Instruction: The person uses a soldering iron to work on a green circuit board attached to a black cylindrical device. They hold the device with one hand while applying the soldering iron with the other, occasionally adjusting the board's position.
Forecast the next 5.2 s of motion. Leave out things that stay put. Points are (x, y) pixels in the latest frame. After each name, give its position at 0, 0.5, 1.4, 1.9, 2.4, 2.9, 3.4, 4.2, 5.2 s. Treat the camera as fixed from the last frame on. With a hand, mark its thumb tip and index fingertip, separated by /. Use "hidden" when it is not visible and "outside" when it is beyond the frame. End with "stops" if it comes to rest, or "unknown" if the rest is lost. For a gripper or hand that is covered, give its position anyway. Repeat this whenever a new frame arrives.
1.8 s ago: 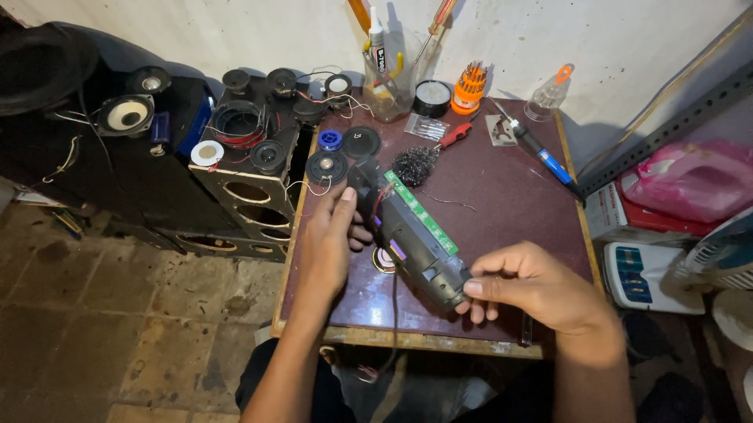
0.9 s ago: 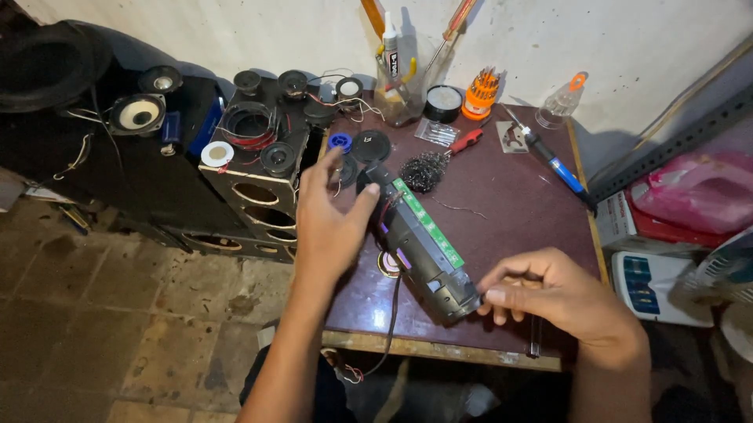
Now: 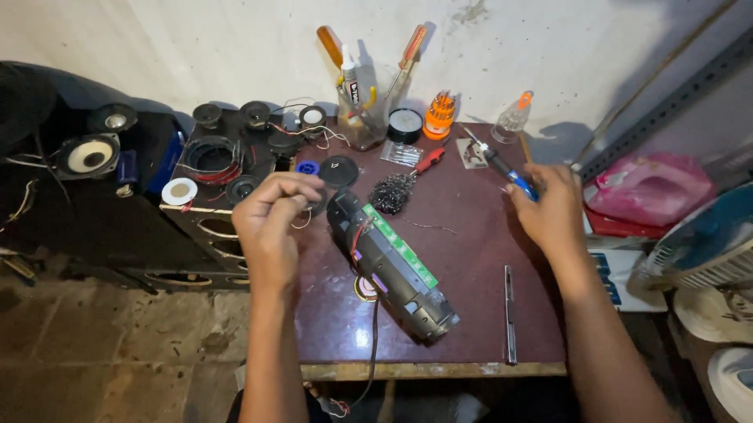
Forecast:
blue and black soldering iron: (502, 167) (510, 153) (470, 228) (473, 218) (524, 142) (462, 142) (459, 154) (456, 157) (456, 159)
left hand: (303, 199)/(318, 202) (318, 196)/(323, 197) (478, 234)/(475, 243) (484, 231)/(481, 237) (328, 200)/(328, 173) (355, 221)/(331, 169) (363, 224)/(353, 174) (367, 218)/(353, 174) (366, 217)/(347, 172)
right hand: (511, 191)/(528, 169) (515, 176)/(525, 164) (490, 239)/(512, 231) (540, 226)/(504, 203) (568, 125)/(538, 126) (479, 124)/(464, 127) (468, 142)/(462, 140) (455, 147)/(451, 148) (455, 154)/(452, 146)

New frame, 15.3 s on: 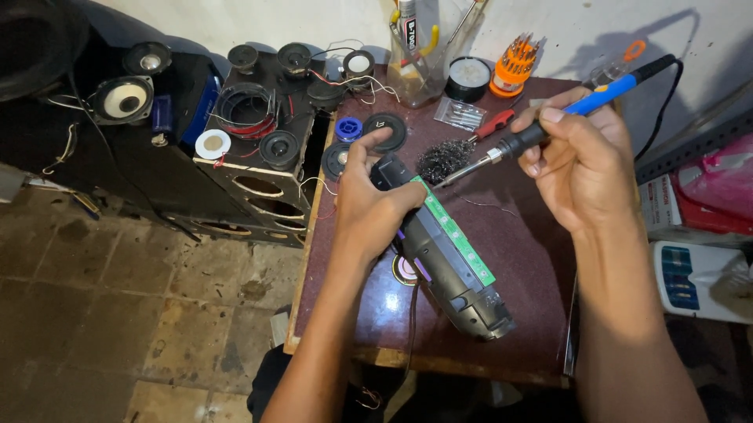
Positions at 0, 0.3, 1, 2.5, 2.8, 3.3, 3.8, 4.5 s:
right hand: (545, 116)/(552, 118) (542, 118)/(548, 118) (532, 120)/(539, 120) (533, 120)/(540, 123) (549, 115)/(558, 113) (550, 116)/(554, 112) (547, 117)/(551, 115) (562, 110)/(565, 109)

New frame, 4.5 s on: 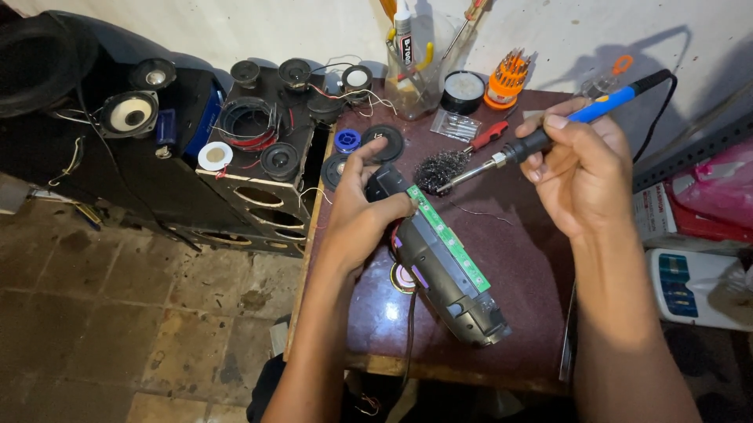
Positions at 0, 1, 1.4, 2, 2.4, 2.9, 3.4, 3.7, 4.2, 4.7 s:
blue and black soldering iron: (553, 133) (581, 126) (570, 130) (569, 130) (585, 119) (608, 125) (597, 147) (596, 147) (586, 160) (560, 149)
left hand: (410, 204)/(389, 144) (399, 188)/(378, 140) (413, 208)/(393, 144) (410, 207)/(389, 141) (411, 205)/(388, 141) (410, 191)/(381, 139) stops
right hand: (550, 122)/(554, 121) (587, 115)/(588, 110) (576, 117)/(581, 115) (575, 118)/(579, 117) (590, 106)/(582, 105) (636, 128)/(618, 128) (611, 142)/(607, 148) (608, 142)/(597, 152) (604, 158)/(595, 159) (582, 153)/(577, 152)

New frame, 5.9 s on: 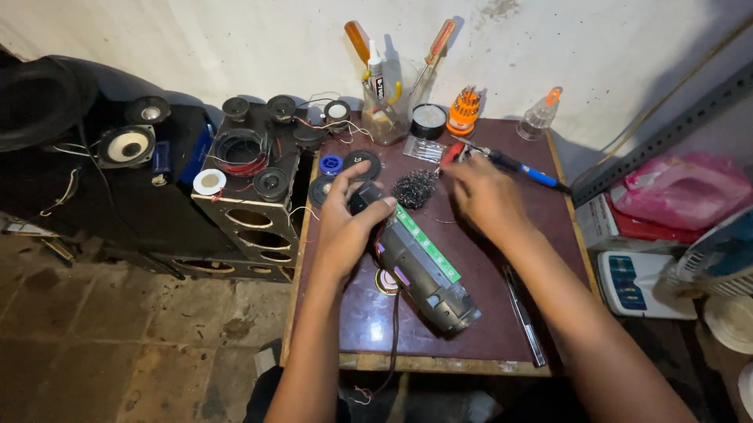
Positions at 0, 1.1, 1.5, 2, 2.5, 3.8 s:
red-handled cutters: (452, 155) (457, 174) (458, 171) (471, 151) (484, 82) hidden
left hand: (392, 204)/(367, 164) (392, 204)/(370, 166) (380, 189)/(367, 166) (385, 199)/(365, 166) (377, 190)/(369, 168) (377, 195)/(375, 174)
right hand: (455, 185)/(443, 174) (474, 209)/(468, 208) (462, 196)/(471, 186) (486, 168)/(487, 164) (506, 73)/(503, 67) (427, 234)/(416, 234)

